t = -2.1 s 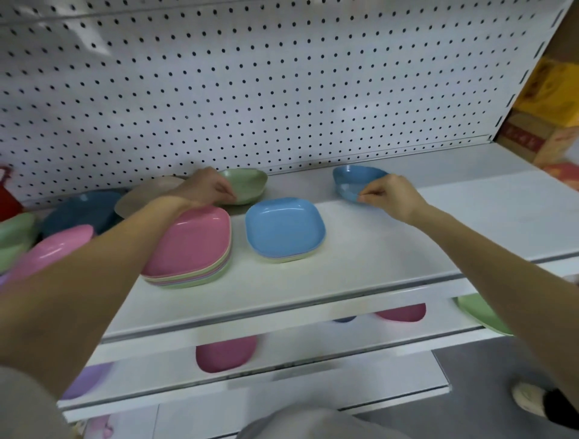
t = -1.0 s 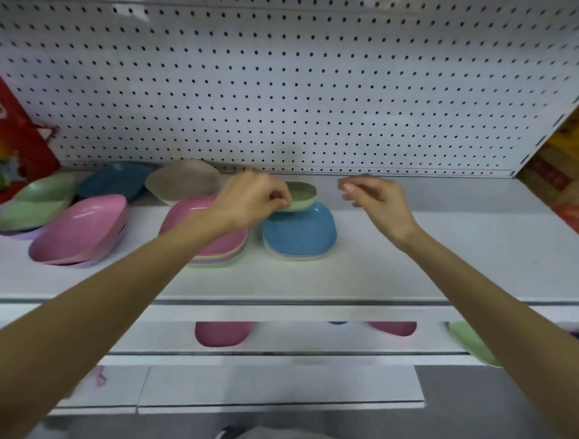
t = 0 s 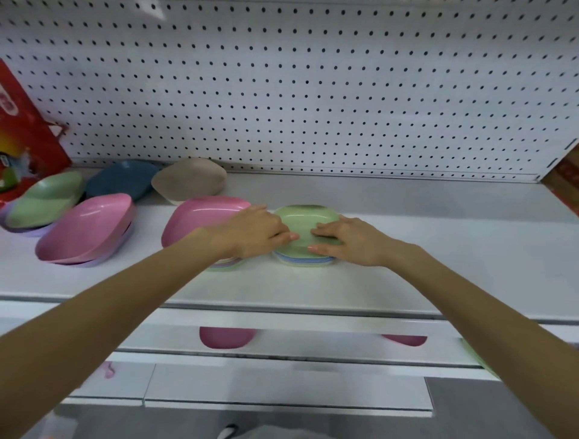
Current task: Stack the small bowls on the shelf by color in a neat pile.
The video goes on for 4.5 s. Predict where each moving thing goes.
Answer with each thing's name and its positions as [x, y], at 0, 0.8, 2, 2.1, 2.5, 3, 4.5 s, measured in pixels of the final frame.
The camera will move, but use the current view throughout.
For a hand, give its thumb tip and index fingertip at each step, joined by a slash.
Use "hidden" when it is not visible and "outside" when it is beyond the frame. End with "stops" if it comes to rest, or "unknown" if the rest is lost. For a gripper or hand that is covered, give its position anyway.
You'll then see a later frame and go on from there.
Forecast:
small green bowl: [306, 229] [260, 228] stops
beige square plate: [189, 179] [158, 181] [113, 181] [139, 202] [148, 214] [148, 214] hidden
pink square plate: [86, 227] [86, 227] [78, 210] [69, 208] [119, 180] [193, 228] [203, 225]
left hand: [295, 233]/[284, 239] [13, 234]/[61, 230] [65, 221]/[64, 227] [58, 201]/[57, 209] [101, 194]/[110, 203] [205, 244]/[197, 252] [27, 269]/[49, 269]
right hand: [310, 246]/[311, 231] [158, 191]/[164, 191] [164, 204]/[158, 205] [186, 228]/[184, 230] [189, 216]/[204, 226] [244, 223]/[242, 222] [113, 188]/[127, 199]

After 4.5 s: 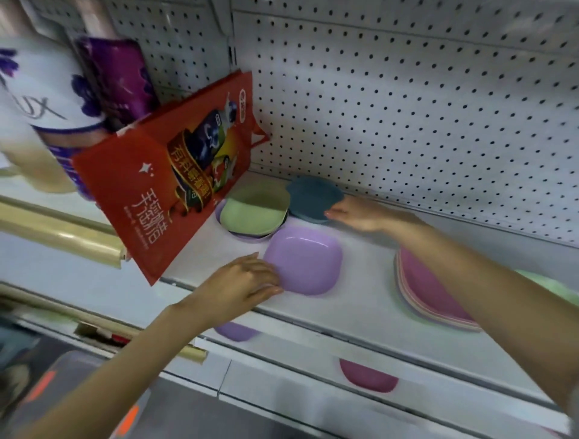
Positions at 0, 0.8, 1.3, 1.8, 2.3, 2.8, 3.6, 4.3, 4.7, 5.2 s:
small blue bowl: [314, 198] [352, 189] outside [569, 308] outside hidden hidden hidden hidden hidden
small purple bowl: [303, 259] [279, 227] [448, 235] [555, 246] outside [544, 298] [541, 304] [532, 292] stops
small green bowl: [255, 206] [255, 206] [255, 206] [255, 206] [255, 206] [255, 206] [255, 206] [255, 206] [252, 215] [273, 211]
small purple bowl: [246, 234] [246, 234] [246, 234] [246, 234] [246, 234] [246, 234] [246, 234] [249, 239] [250, 243] [275, 231]
left hand: [282, 290]/[279, 286] [265, 237]/[267, 238] [427, 245]/[441, 252] [538, 258]/[565, 264] [570, 316]/[571, 323] outside/[530, 262] [561, 342]/[531, 285] [289, 237]/[278, 217] [241, 246]/[252, 241] [261, 236]/[261, 236]
right hand: [325, 212]/[338, 226] [366, 209]/[373, 209] outside outside outside [577, 292]/[559, 256] outside/[555, 281] [349, 251]/[342, 205] [292, 240]/[294, 202] [322, 249]/[322, 206]

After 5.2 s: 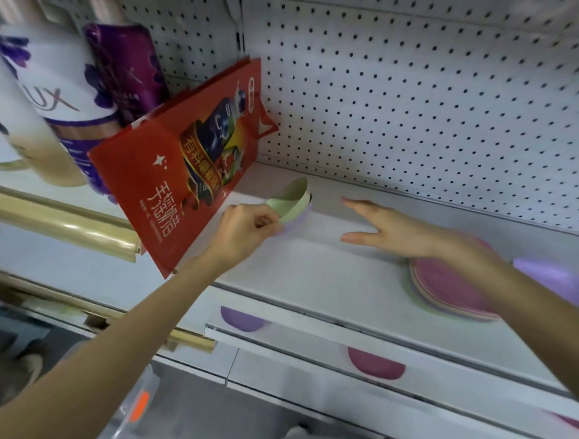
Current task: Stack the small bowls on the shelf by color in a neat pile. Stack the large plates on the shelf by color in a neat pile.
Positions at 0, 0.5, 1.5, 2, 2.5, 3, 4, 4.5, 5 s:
small green bowl: [288, 200] [375, 196] [545, 232] [545, 273] [531, 283] [514, 278] [529, 275] stops
small purple bowl: [289, 220] [371, 231] outside outside hidden hidden hidden hidden hidden
left hand: [277, 225]/[277, 225] [363, 225]/[362, 220] outside outside outside/[553, 295] [574, 336]/[531, 298] outside unknown
right hand: [341, 239]/[339, 195] [427, 235]/[413, 196] outside outside outside outside/[569, 300] outside unknown

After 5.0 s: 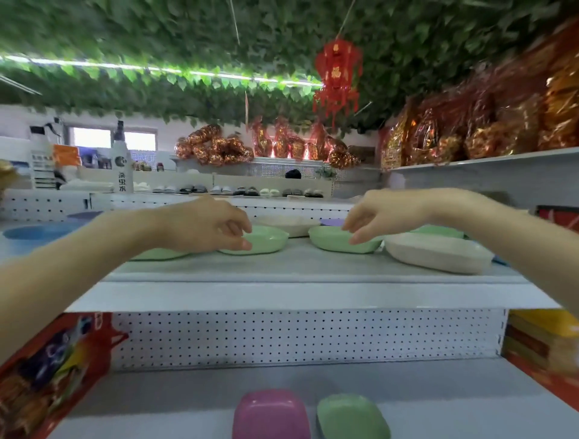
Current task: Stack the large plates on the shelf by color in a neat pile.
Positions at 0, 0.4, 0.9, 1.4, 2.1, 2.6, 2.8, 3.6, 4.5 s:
small green bowl: [254, 240] [257, 234] [267, 243] [256, 248] [257, 257] [255, 252] stops
small green bowl: [343, 239] [341, 235] [342, 224] [262, 227] [257, 244] [252, 241] stops
small green bowl: [158, 253] [158, 253] [158, 253] [158, 253] [158, 253] [158, 253] [161, 241] [129, 244] [234, 199]
periwinkle blue plate: [200, 211] [200, 211] [200, 211] [200, 211] [200, 211] [200, 211] [188, 214] [212, 186] [335, 216]
left hand: [256, 245]/[256, 234] [252, 242]/[252, 251] [252, 251]/[252, 257] [225, 211]/[233, 190] [240, 247]/[238, 256] [145, 219]/[157, 236] [132, 253]/[139, 257] [97, 254]/[97, 254] [225, 194]/[228, 204]
right hand: [345, 241]/[339, 232] [351, 243]/[344, 241] [351, 227]/[354, 223] [276, 236]/[270, 231] [280, 257]/[284, 265] [228, 210]/[226, 216] [200, 207]/[197, 203] [208, 188]/[210, 188] [344, 224]/[346, 227]

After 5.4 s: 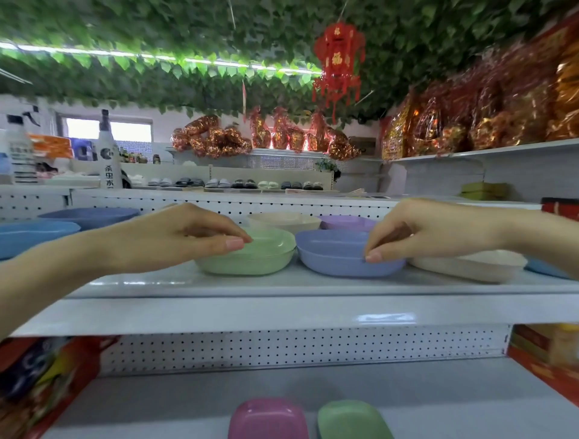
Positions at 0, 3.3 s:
small blue bowl: [548, 267] outside
left hand: [243, 248]/[258, 251] [432, 241]/[448, 242]
right hand: [364, 259]/[359, 267] outside

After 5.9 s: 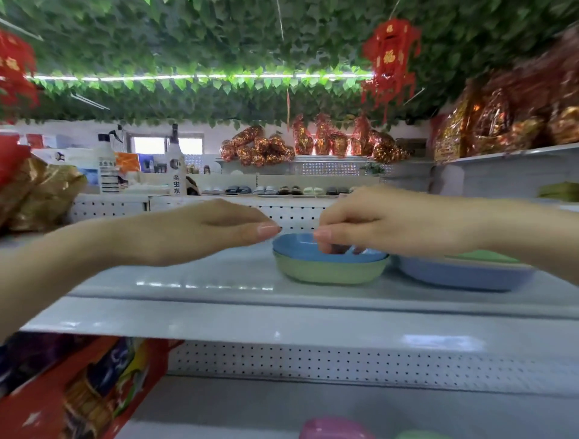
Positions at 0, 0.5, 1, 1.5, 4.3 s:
small blue bowl: [327, 247] [315, 247] [272, 255] stops
beige square plate: hidden [319, 228] [337, 227] [347, 227] [459, 246]
right hand: [305, 233]/[325, 257] [324, 273]/[324, 291] [246, 238]/[272, 250] [338, 222]/[348, 236] [481, 271]/[528, 283]

